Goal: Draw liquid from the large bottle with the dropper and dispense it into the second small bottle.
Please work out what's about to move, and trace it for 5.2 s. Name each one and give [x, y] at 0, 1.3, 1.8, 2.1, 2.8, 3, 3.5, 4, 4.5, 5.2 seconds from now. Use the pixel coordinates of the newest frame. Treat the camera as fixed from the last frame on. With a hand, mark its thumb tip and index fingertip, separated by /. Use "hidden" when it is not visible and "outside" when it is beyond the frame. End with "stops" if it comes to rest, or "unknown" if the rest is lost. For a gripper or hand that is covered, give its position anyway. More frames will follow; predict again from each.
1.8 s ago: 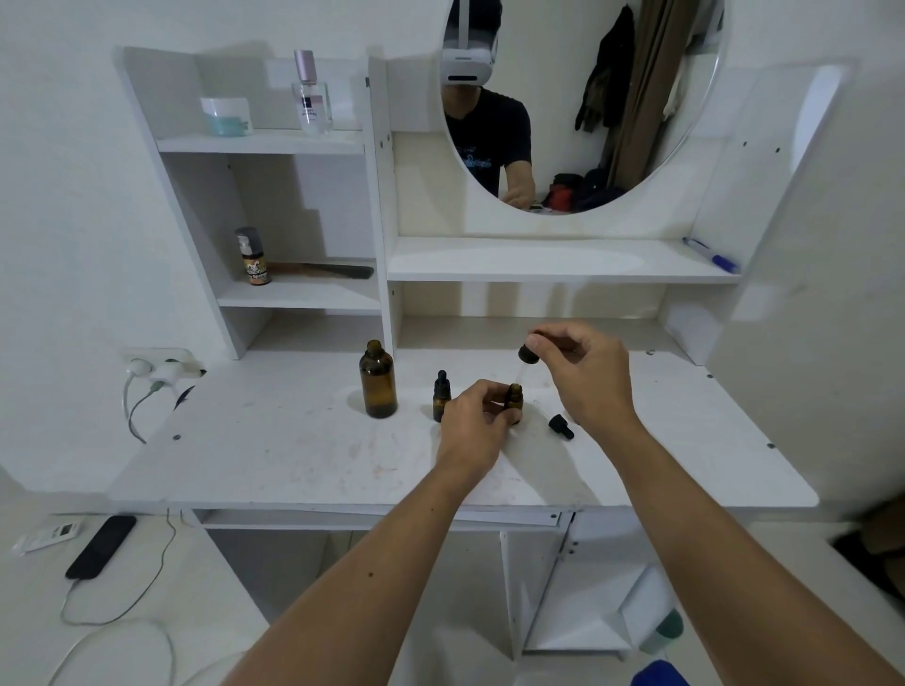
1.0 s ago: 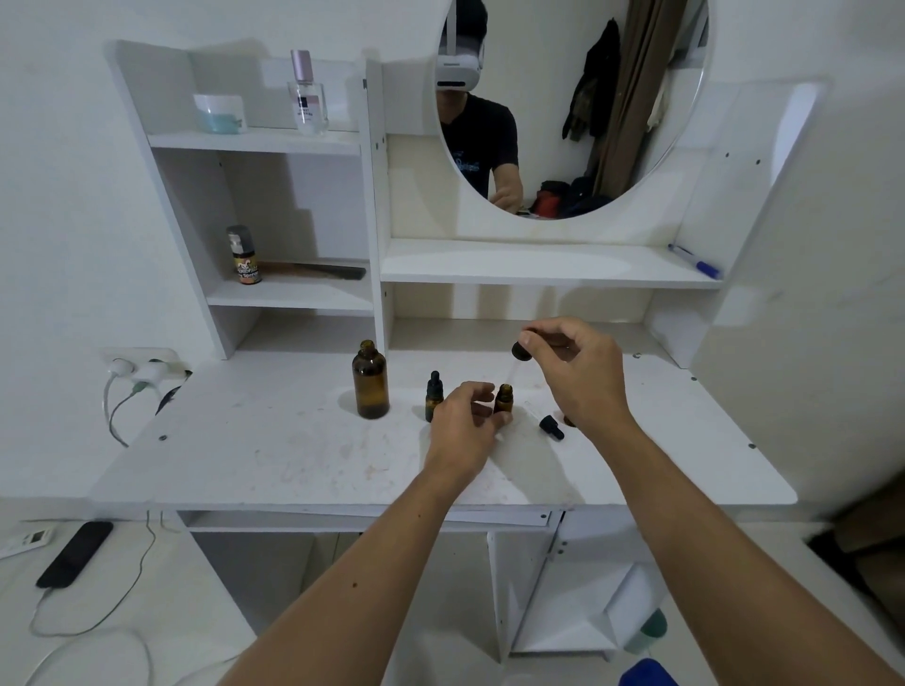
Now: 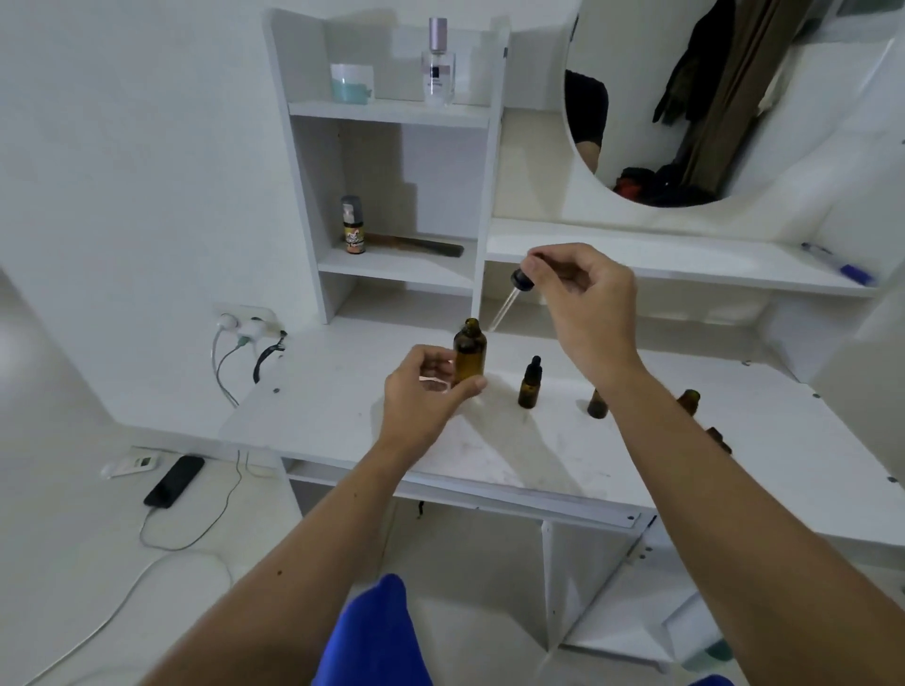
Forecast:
large glass dropper with black cap: [522, 280] [473, 322] [479, 301] [500, 273] [629, 310] [666, 326] [653, 335] [634, 344] [635, 344] [630, 308]
left hand: [484, 382]/[454, 359] [478, 374]/[455, 347] [479, 374]/[458, 347] [478, 379]/[457, 349] [585, 412]/[546, 375] [621, 417]/[589, 378] [610, 406]/[594, 379] [599, 402]/[596, 385] [597, 402]/[594, 384] [588, 415]/[567, 390]
right hand: [530, 265]/[532, 257] [473, 306]/[473, 308] [482, 283]/[482, 280] [507, 257]/[506, 252] [645, 292]/[646, 286] [685, 307]/[683, 302] [668, 319]/[672, 316] [646, 330]/[643, 329] [648, 331]/[643, 331] [648, 293]/[647, 288]

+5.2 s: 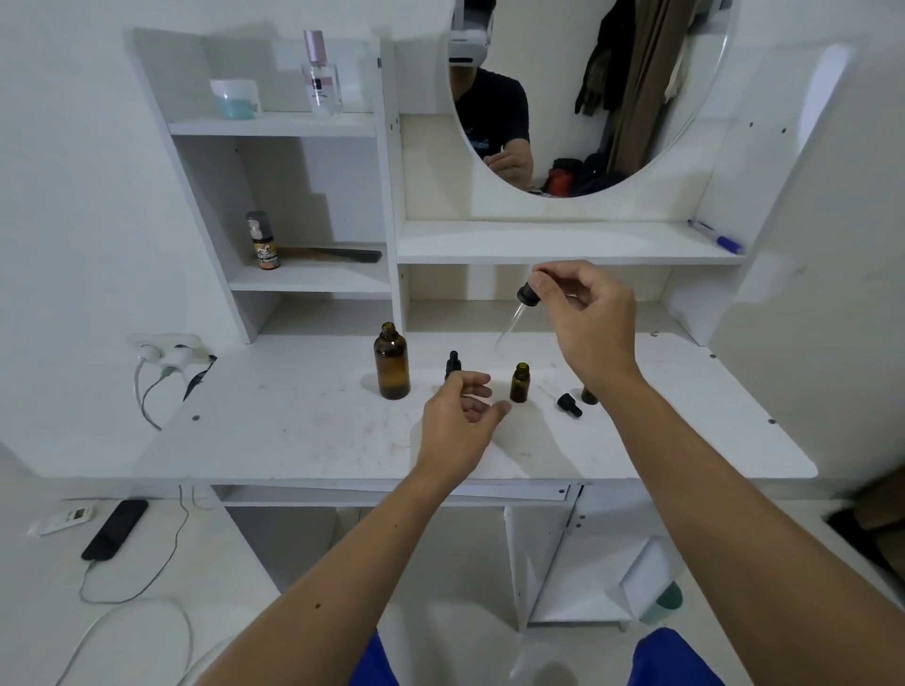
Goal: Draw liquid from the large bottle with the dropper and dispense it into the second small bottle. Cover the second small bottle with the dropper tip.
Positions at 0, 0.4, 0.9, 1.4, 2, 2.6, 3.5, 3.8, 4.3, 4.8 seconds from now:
large glass dropper with black cap: [527, 296] [442, 276] [412, 263] [386, 296] [415, 266] [388, 323] stops
small black dropper cap: [568, 405] [568, 405] [568, 405] [568, 405] [568, 405] [568, 405] [568, 405] [568, 405] [569, 399] [562, 366]
left hand: [506, 400]/[486, 379] [413, 389]/[380, 371] [408, 381]/[377, 350] [402, 376]/[377, 352] [402, 377]/[377, 353] [403, 377]/[376, 354] [451, 391]/[414, 372] [510, 401]/[489, 373] [531, 391]/[506, 363] [527, 387]/[516, 371]
right hand: [538, 280]/[537, 275] [447, 260]/[447, 252] [415, 245]/[415, 240] [383, 282]/[383, 277] [417, 249]/[419, 245] [394, 288]/[395, 277] [525, 370]/[527, 363] [557, 407]/[570, 398] [567, 402]/[570, 396] [564, 371]/[562, 354]

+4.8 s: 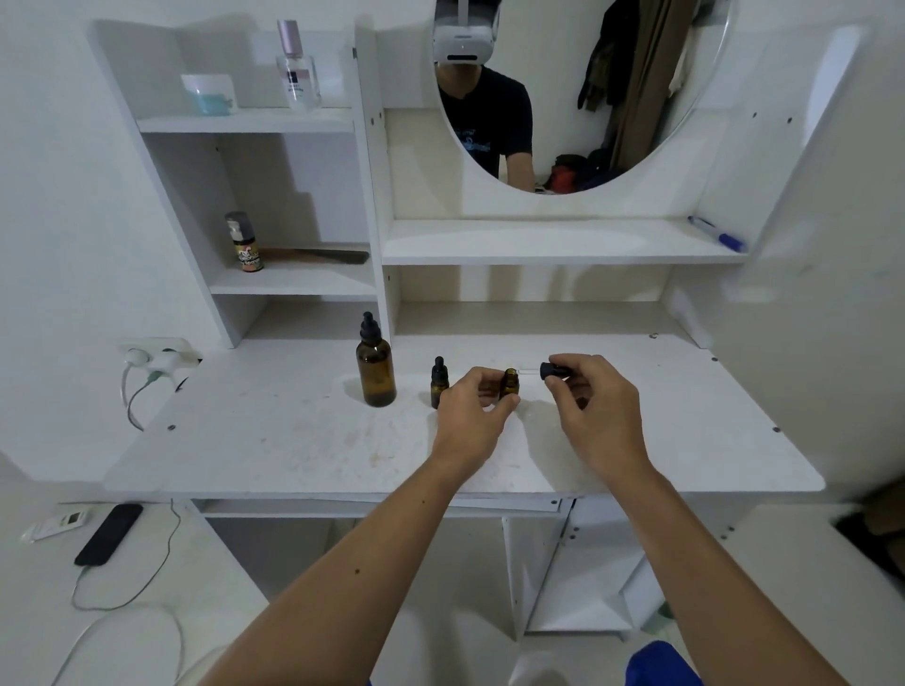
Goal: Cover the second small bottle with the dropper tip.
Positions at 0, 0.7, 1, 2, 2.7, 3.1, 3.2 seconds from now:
small black dropper cap: [553, 372] [513, 369] stops
right hand: [554, 378]/[553, 360] [530, 366]/[508, 356] [505, 365]/[518, 363] [506, 370]/[518, 369] [517, 371]/[502, 359] [508, 373]/[509, 372] [506, 374]/[509, 370]

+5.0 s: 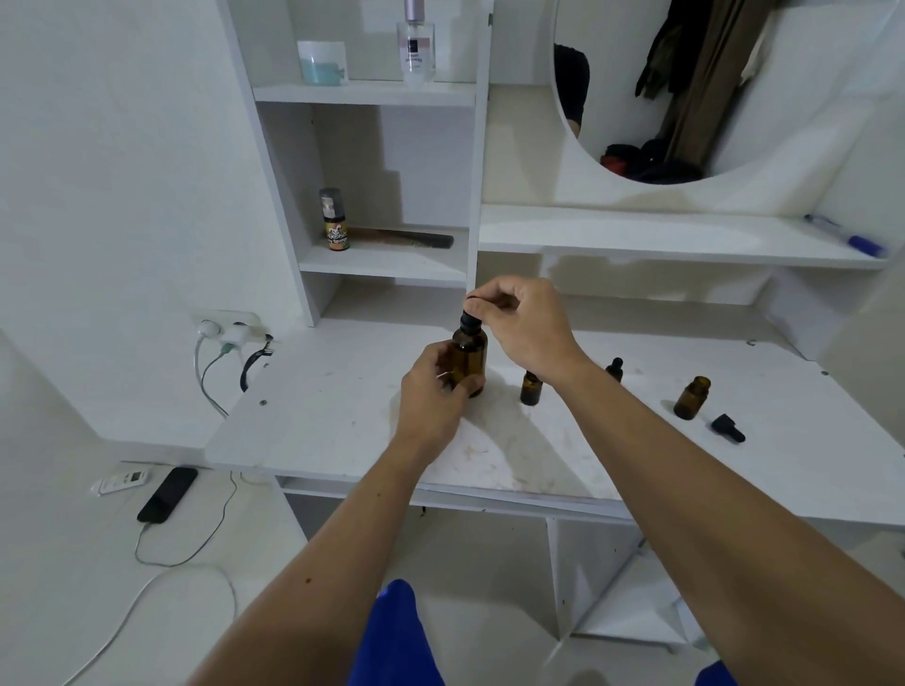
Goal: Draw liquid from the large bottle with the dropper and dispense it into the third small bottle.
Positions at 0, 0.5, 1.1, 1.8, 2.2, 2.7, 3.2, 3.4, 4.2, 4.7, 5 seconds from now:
large glass dropper with black cap: [471, 320] [486, 272] [613, 275] [782, 331] [772, 324] [740, 343] [736, 348] [742, 343] [623, 283] [512, 257] [483, 276]
left hand: [476, 377]/[456, 345] [477, 376]/[454, 344] [560, 402]/[517, 386] [712, 411]/[679, 373] [699, 405]/[688, 384] [696, 405]/[688, 387] [696, 404]/[685, 385] [699, 403]/[685, 384] [551, 427]/[544, 406] [476, 384]/[440, 345] [482, 375]/[459, 345]
right hand: [471, 303]/[468, 305] [490, 257]/[486, 251] [626, 260]/[624, 253] [796, 320]/[792, 311] [788, 313]/[783, 303] [750, 330]/[745, 331] [745, 334]/[739, 336] [751, 329]/[747, 326] [640, 270]/[637, 259] [525, 244]/[522, 235] [490, 262]/[486, 255]

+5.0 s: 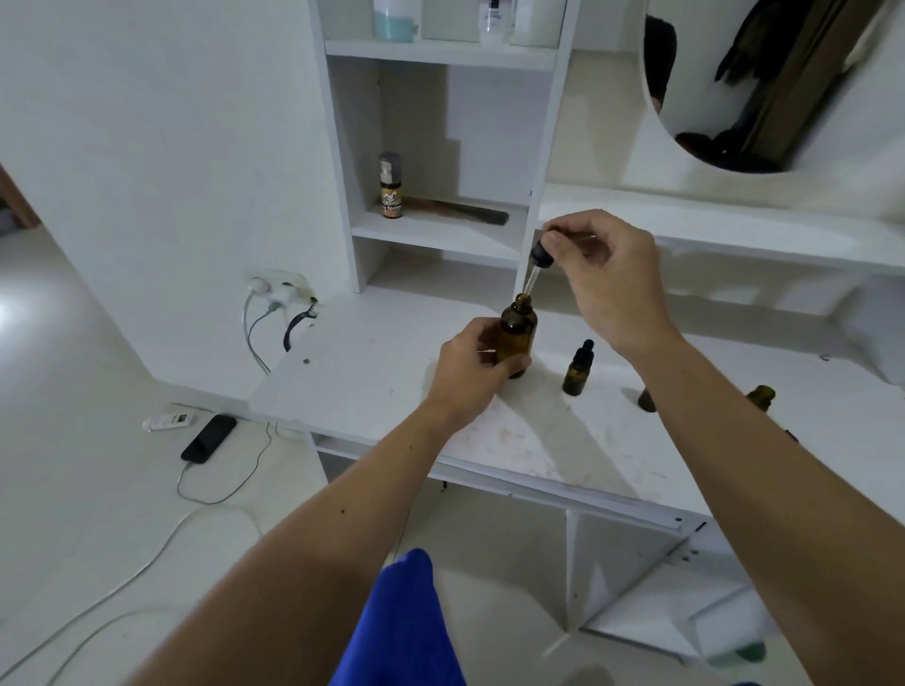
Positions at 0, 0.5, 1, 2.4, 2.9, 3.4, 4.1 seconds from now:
large glass dropper with black cap: [542, 255] [524, 291] [524, 294] [865, 330] [857, 350] [821, 358] [844, 337]
left hand: [525, 359]/[503, 326] [524, 361]/[503, 329] [524, 358]/[503, 325] [728, 439]/[692, 404] [778, 423]/[744, 381] [764, 412]/[747, 394] [762, 413]/[736, 386]
right hand: [550, 240]/[546, 232] [527, 272]/[525, 272] [523, 274]/[525, 274] [890, 312]/[897, 312] [867, 332]/[880, 338] [829, 339]/[836, 346] [856, 317]/[856, 317]

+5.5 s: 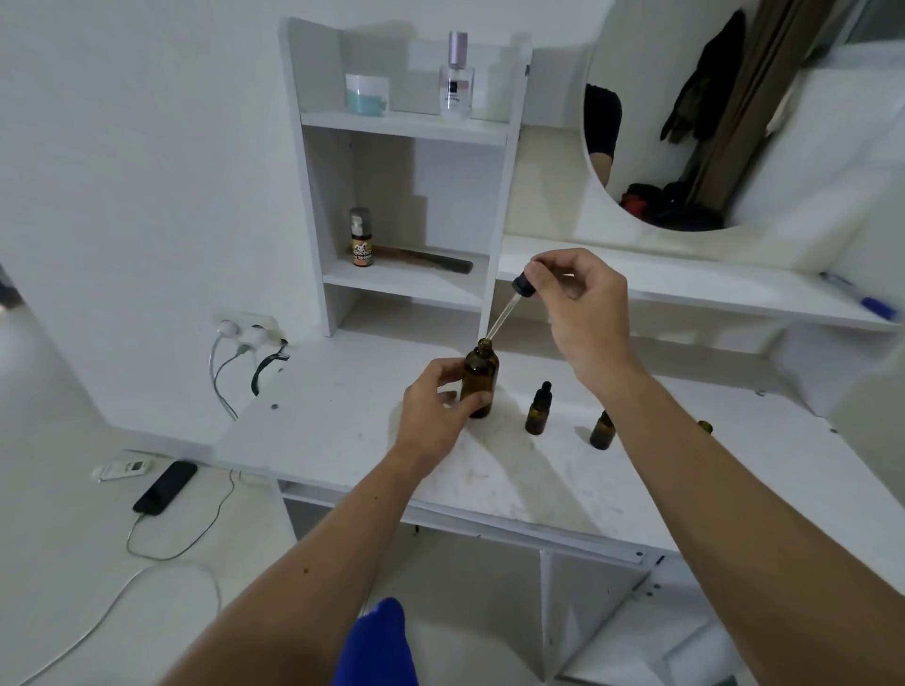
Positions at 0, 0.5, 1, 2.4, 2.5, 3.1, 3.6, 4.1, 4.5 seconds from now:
large glass dropper with black cap: [523, 286] [486, 338] [485, 341] [736, 330] [764, 344] [777, 377] [749, 387] [741, 394] [761, 384]
left hand: [484, 395]/[464, 365] [482, 393]/[463, 365] [479, 392]/[464, 363] [645, 462]/[619, 431] [670, 467]/[646, 433] [711, 453]/[682, 416] [704, 450]/[690, 430] [701, 448]/[689, 429] [705, 455]/[677, 419]
right hand: [532, 270]/[532, 266] [489, 321]/[487, 321] [488, 322]/[485, 323] [751, 311]/[748, 309] [782, 324]/[778, 323] [789, 362]/[790, 361] [759, 374]/[757, 374] [748, 382]/[747, 384] [769, 372]/[771, 367]

